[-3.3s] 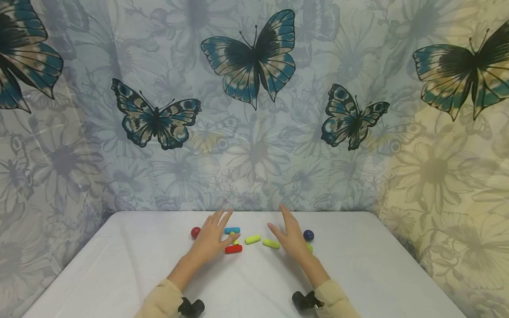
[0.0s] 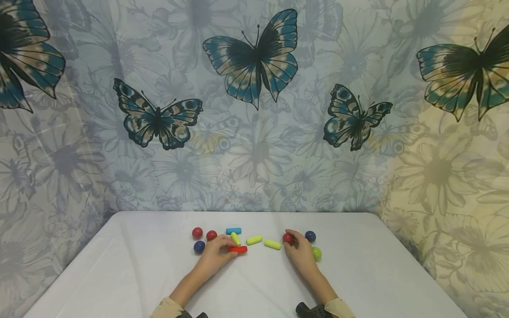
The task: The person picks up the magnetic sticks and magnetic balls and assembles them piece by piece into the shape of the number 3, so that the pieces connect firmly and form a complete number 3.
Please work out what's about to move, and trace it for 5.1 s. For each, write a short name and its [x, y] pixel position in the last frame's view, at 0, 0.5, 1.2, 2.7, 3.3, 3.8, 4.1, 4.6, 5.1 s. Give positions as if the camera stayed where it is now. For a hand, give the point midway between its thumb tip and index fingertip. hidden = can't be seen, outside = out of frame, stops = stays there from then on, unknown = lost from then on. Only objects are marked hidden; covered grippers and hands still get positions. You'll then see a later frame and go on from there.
red magnetic stick: [239, 250] [245, 253] [251, 258] [252, 262] stops
red magnetic ball: [288, 238] [288, 239] [288, 238] [288, 237] [287, 235] [283, 236] [279, 238] [272, 247] [269, 254]
left hand: [244, 251] [251, 255] [257, 260] [258, 263] stops
right hand: [292, 238] [293, 237] [292, 237] [292, 237] [292, 235] [287, 236] [283, 238] [276, 247] [273, 254]

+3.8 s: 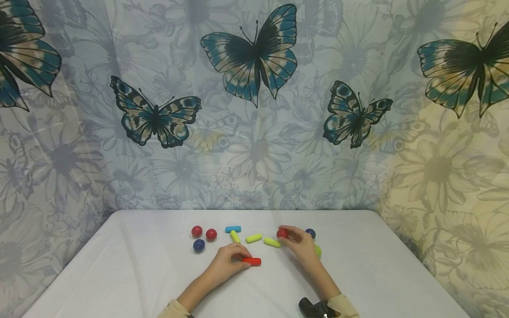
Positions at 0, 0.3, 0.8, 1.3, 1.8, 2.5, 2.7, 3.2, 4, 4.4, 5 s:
red magnetic ball: [282, 234] [278, 236] [271, 245] [269, 252] [268, 256] stops
left hand: [259, 263] [259, 263] [258, 263] [258, 263] [258, 262] [258, 261] [258, 261] [257, 257] [244, 242] [232, 235] [210, 224]
right hand: [287, 234] [283, 236] [276, 245] [272, 252] stops

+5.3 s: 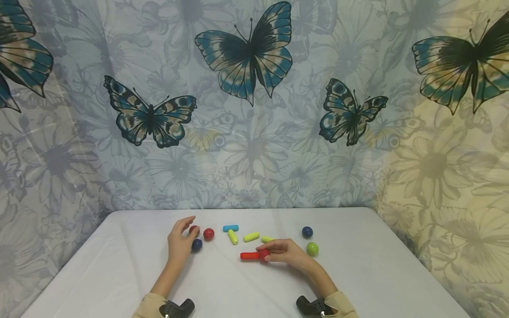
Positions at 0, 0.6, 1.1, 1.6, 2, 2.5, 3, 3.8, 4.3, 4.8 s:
red magnetic ball: [194, 231] [194, 231] [194, 231] [193, 230] [193, 228] [196, 224] [203, 222] [219, 230] [231, 242] [232, 248]
left hand: [202, 223] [200, 225] [201, 228] [200, 228] [200, 226] [202, 222] [207, 220] [225, 229] [237, 240] [239, 247]

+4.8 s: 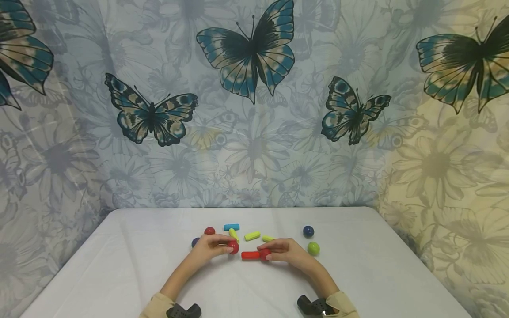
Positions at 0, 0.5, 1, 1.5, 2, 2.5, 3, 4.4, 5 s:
left hand: [240, 246] [241, 249] [242, 251] [243, 254] [243, 254] [244, 252] [254, 254] stops
right hand: [270, 253] [269, 253] [269, 253] [269, 253] [269, 253] [269, 253] [269, 253] [269, 249] [274, 239]

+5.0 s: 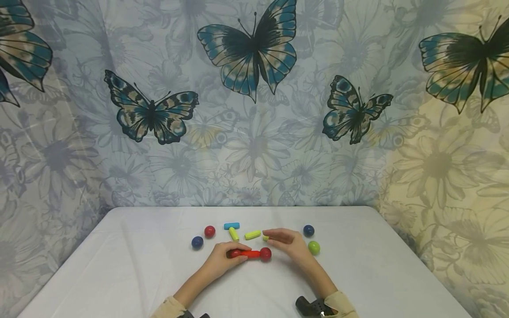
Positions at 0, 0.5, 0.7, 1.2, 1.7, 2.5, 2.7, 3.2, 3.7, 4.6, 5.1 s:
yellow-green magnetic stick: [267, 238] [272, 240] [277, 239] [280, 236] [281, 236] [280, 233] [280, 233] [276, 234] [271, 236] [266, 237] [266, 238]
right hand: [274, 238] [279, 234] [280, 234] [284, 236] [286, 236] [286, 234] [286, 233] [283, 233] [278, 233] [273, 236] [274, 236]

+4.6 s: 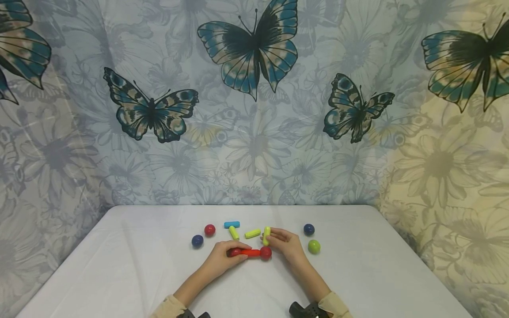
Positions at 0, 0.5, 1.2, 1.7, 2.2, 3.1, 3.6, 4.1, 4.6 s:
right hand: [273, 235] [275, 235] [273, 237] [272, 238] [273, 236] [283, 228] [287, 228] [294, 228] [306, 229]

